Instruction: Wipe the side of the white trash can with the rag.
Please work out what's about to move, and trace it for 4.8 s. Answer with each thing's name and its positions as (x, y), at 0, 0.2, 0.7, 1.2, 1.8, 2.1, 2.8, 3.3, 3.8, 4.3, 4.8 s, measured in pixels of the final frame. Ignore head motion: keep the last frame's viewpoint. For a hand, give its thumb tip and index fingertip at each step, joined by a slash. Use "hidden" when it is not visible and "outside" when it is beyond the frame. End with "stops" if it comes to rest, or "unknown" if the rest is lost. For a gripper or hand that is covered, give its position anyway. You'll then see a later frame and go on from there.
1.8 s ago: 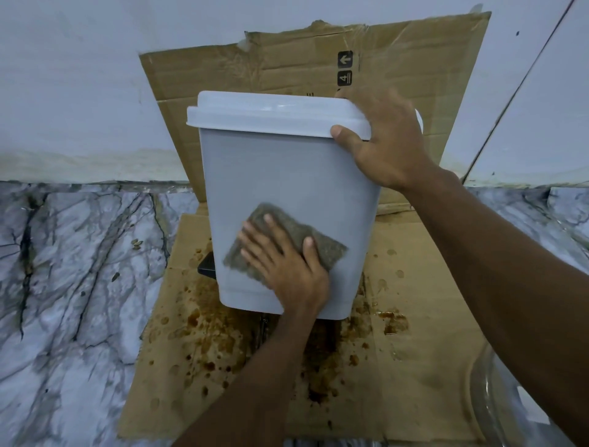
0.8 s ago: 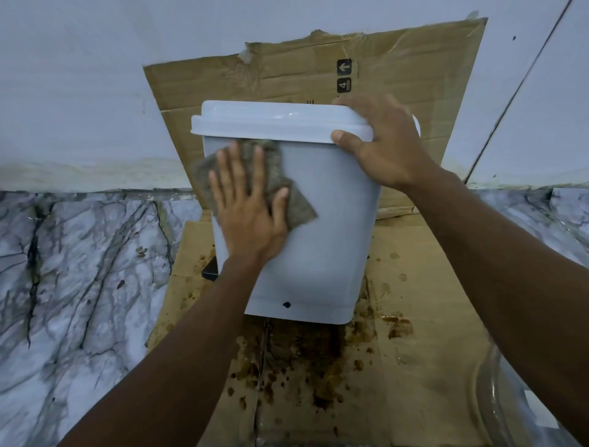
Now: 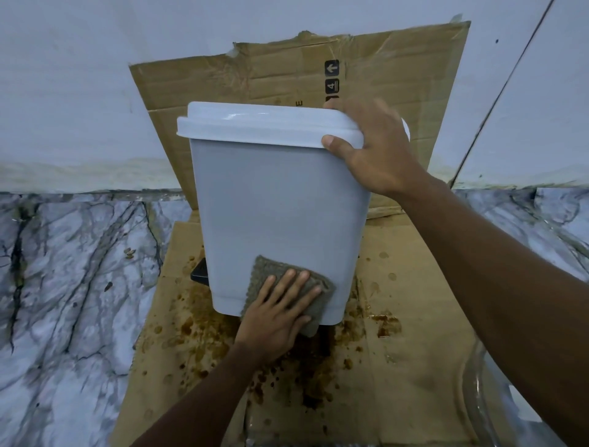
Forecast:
white lidded trash can: (281, 207) (281, 209) (282, 215) (274, 232) (272, 264) (286, 273) (286, 240) (242, 258) (263, 291) (265, 259) (261, 201)
grey-brown rag: (288, 293) (248, 267) (215, 195) (207, 139) (197, 205) (229, 195) (256, 156) (222, 168) (247, 200) (240, 161) (220, 112)
left hand: (306, 313)/(315, 280) (266, 266)/(236, 236) (185, 172)/(178, 168) (254, 122)/(268, 139) (231, 179)/(212, 132) (265, 177)/(243, 127) (291, 145)/(276, 124) (249, 177)/(248, 140) (266, 230)/(277, 173) (239, 157)/(254, 138) (217, 123)/(187, 74)
right hand: (328, 134)/(330, 104) (325, 135)/(327, 106) (324, 153)/(327, 116) (314, 214)/(321, 162) (314, 299)/(309, 182) (333, 327)/(349, 199) (320, 262)/(322, 156) (217, 342)/(258, 201) (235, 429)/(291, 270) (262, 272)/(283, 169) (250, 99)/(270, 67)

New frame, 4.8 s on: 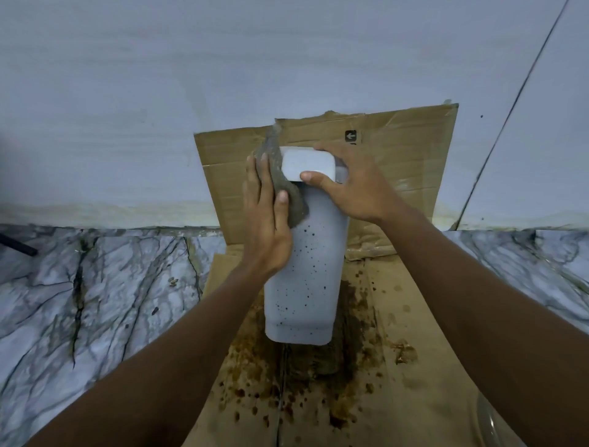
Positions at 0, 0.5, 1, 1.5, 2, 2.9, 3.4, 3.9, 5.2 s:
white lidded trash can: (306, 241) (305, 234) stops
grey-brown rag: (281, 180) (297, 222) (305, 248) (311, 292) (303, 280) (310, 310) (302, 284) (306, 215) (305, 228)
left hand: (279, 188)/(260, 156) (319, 242)/(315, 209) (324, 270)/(324, 233) (319, 315)/(326, 278) (321, 299)/(318, 259) (316, 335)/(326, 303) (319, 297)/(313, 260) (324, 222)/(309, 185) (316, 233)/(291, 202)
right hand: (304, 174)/(314, 149) (302, 159)/(312, 140) (300, 161)/(307, 143) (303, 159)/(307, 141) (299, 155)/(304, 140) (301, 154)/(307, 138) (299, 155)/(305, 140) (298, 155)/(304, 138) (303, 153)/(307, 139)

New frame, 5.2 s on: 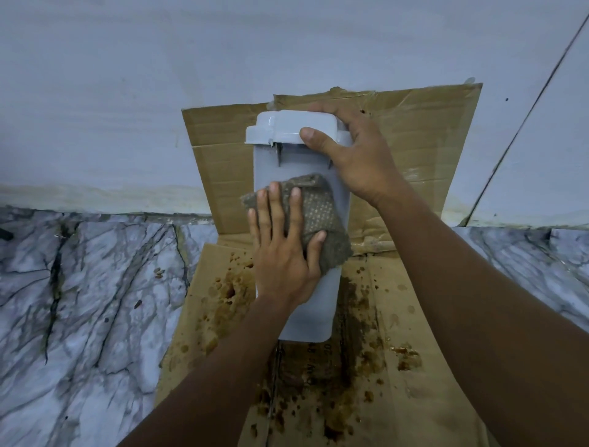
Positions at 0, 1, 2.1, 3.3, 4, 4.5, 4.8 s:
white lidded trash can: (300, 223) (311, 225) (303, 221) (298, 220) (304, 234) (296, 260) (296, 264)
grey-brown rag: (304, 219) (296, 191) (319, 220) (301, 269) (283, 212) (292, 207) (291, 217)
left hand: (317, 225)/(289, 189) (296, 192)/(271, 159) (358, 242)/(364, 204) (331, 283)/(318, 242) (266, 193)/(246, 175) (302, 199)/(325, 193) (314, 220)/(314, 198)
right hand: (304, 128)/(310, 112) (314, 128)/(319, 113) (311, 129)/(315, 113) (307, 135)/(314, 114) (309, 151)/(317, 125) (286, 300)/(327, 206) (286, 349)/(338, 223)

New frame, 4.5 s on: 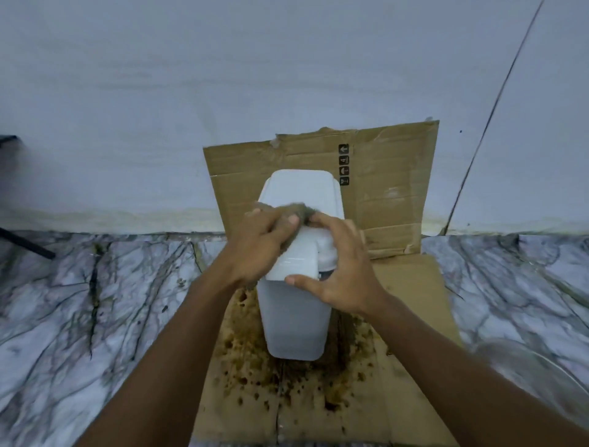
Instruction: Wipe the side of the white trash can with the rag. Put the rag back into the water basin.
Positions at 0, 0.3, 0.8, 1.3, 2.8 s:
grey-brown rag: (290, 217) (291, 225) (302, 271) (360, 296) (478, 430)
left hand: (296, 211)/(310, 207) (305, 226)/(306, 212) (297, 255)/(299, 236) (353, 272)/(357, 268) (460, 398)/(480, 402)
right hand: (288, 276)/(313, 215) (289, 304)/(319, 225) (322, 267)/(330, 238) (402, 299)/(402, 289) outside

